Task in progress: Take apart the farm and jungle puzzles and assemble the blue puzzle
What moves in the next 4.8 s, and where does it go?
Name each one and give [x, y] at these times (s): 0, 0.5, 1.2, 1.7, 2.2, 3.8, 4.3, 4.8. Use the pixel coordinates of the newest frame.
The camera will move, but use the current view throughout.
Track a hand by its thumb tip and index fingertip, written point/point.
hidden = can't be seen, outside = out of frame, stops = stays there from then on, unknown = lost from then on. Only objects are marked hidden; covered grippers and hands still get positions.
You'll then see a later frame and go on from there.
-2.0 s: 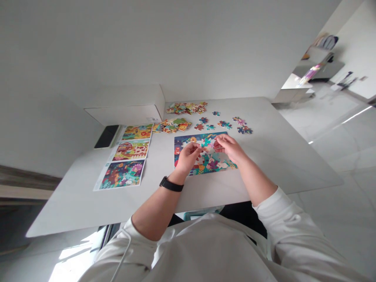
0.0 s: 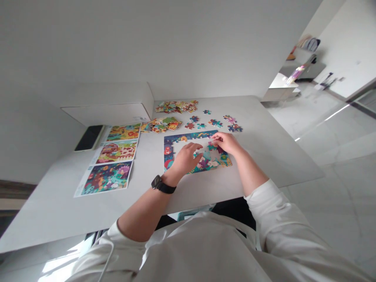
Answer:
pink and purple puzzle piece: [232, 121] [232, 121] [232, 121] [232, 121] [232, 121] [232, 122] [212, 125] [206, 137]
left hand: [201, 154]/[202, 149] [207, 153]/[209, 148] [208, 157]/[211, 152] [209, 158]/[212, 151] [208, 159]/[212, 153] [209, 149]/[206, 149] [203, 143]/[204, 141] [200, 138]/[198, 143]
right hand: [213, 143]/[211, 140] [218, 141]/[214, 139] [216, 146]/[217, 143] [215, 146]/[217, 143] [214, 145]/[216, 143] [227, 124]/[232, 122] [212, 126]/[216, 125] [207, 137]/[212, 136]

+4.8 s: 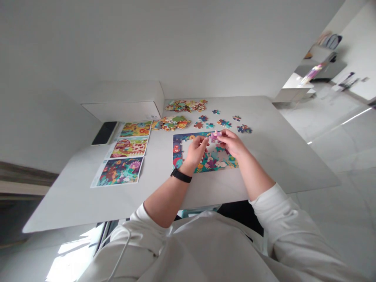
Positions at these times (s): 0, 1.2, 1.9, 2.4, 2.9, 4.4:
pink and purple puzzle piece: [215, 137] [212, 141] [229, 128] [224, 134] [221, 139] [218, 141]
left hand: [208, 138]/[207, 143] [210, 139]/[205, 143] [206, 139]/[207, 140] [208, 143]/[209, 141] [217, 157]/[220, 151] [219, 160]/[220, 151]
right hand: [216, 137]/[220, 136] [212, 139]/[215, 138] [228, 130]/[233, 130] [225, 134]/[227, 131] [222, 138]/[221, 136] [219, 142]/[216, 139]

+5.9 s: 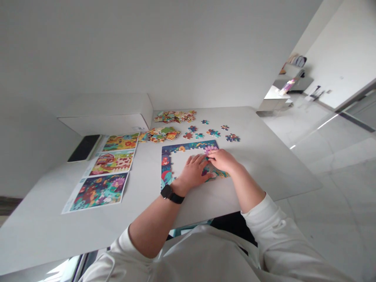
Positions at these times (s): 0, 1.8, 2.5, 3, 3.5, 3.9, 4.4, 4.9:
orange and teal puzzle piece: hidden hidden [233, 141] [233, 141] [222, 138] [208, 133] [184, 153] [182, 156]
left hand: [213, 175]/[211, 162] [199, 149]/[198, 156] [200, 149]/[199, 156] [199, 148]/[199, 155] [196, 147]/[196, 154] [172, 141]/[170, 147] [179, 158]/[177, 158] [181, 161]/[179, 165]
right hand: [209, 160]/[203, 158] [229, 143]/[228, 140] [233, 143]/[234, 139] [233, 143]/[235, 140] unknown

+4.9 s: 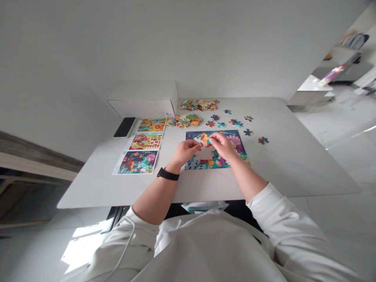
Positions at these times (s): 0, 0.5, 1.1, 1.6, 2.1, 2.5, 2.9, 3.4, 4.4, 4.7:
orange and teal puzzle piece: [205, 140] [207, 147] [207, 153] stops
navy and orange puzzle piece: [233, 122] [233, 122] [233, 122] [233, 122] [233, 122] [233, 122] [233, 122] [233, 122] [233, 119] [213, 127]
left hand: [204, 144]/[201, 149] [203, 148]/[202, 154] [201, 150]/[201, 150] [203, 155]/[204, 150] [205, 156]/[206, 153] [205, 156]/[206, 154] [203, 151]/[203, 152] [185, 131]/[187, 144] [186, 130]/[189, 138] [198, 136]/[194, 135]
right hand: [209, 139]/[209, 139] [209, 147]/[210, 145] [210, 154]/[210, 151] [210, 155]/[209, 151] [213, 149]/[214, 147] [211, 155]/[214, 151] [212, 155]/[213, 150] [225, 133]/[224, 132] [230, 120]/[235, 120] [216, 130]/[218, 128]

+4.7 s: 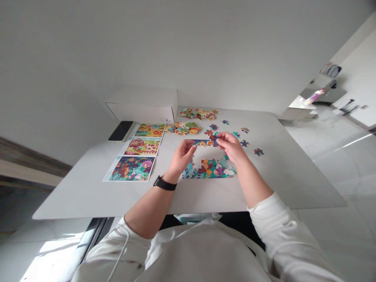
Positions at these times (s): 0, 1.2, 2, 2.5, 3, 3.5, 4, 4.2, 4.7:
navy and orange puzzle piece: [213, 137] [205, 150] [206, 154] stops
left hand: [198, 145]/[194, 144] [204, 154]/[203, 149] [200, 161]/[204, 154] [201, 163]/[205, 158] [204, 165]/[206, 161] [204, 164]/[208, 160] [191, 149]/[197, 147] [189, 145]/[193, 146] [194, 144]/[189, 156]
right hand: [216, 140]/[218, 138] [206, 152]/[206, 147] [208, 156]/[207, 152] [209, 156]/[207, 153] [208, 157]/[207, 153] [208, 157]/[207, 154] [208, 156]/[206, 154] [210, 153]/[208, 149] [254, 145]/[253, 141]

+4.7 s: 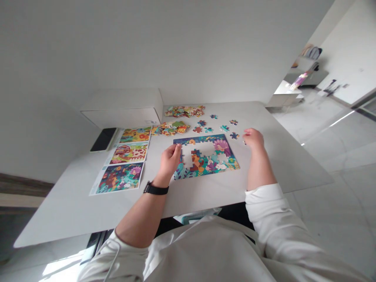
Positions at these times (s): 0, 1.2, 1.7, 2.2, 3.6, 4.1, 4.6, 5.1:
blue puzzle piece with red flower: [246, 142] [244, 142] [217, 127] [188, 149] [193, 146] [190, 146] [185, 146] [183, 147]
left hand: [181, 143]/[178, 157] [170, 140]/[178, 151] [176, 141]/[178, 149] [190, 150]/[188, 153] [171, 141]/[168, 141] [166, 138]/[171, 144] [178, 152]/[178, 143] [181, 155]/[181, 146]
right hand: [243, 136]/[242, 132] [244, 145]/[247, 139] [218, 128]/[221, 123] [192, 152]/[191, 147] [198, 148]/[195, 144] [198, 150]/[193, 147] [193, 147]/[189, 146] [190, 150]/[187, 149]

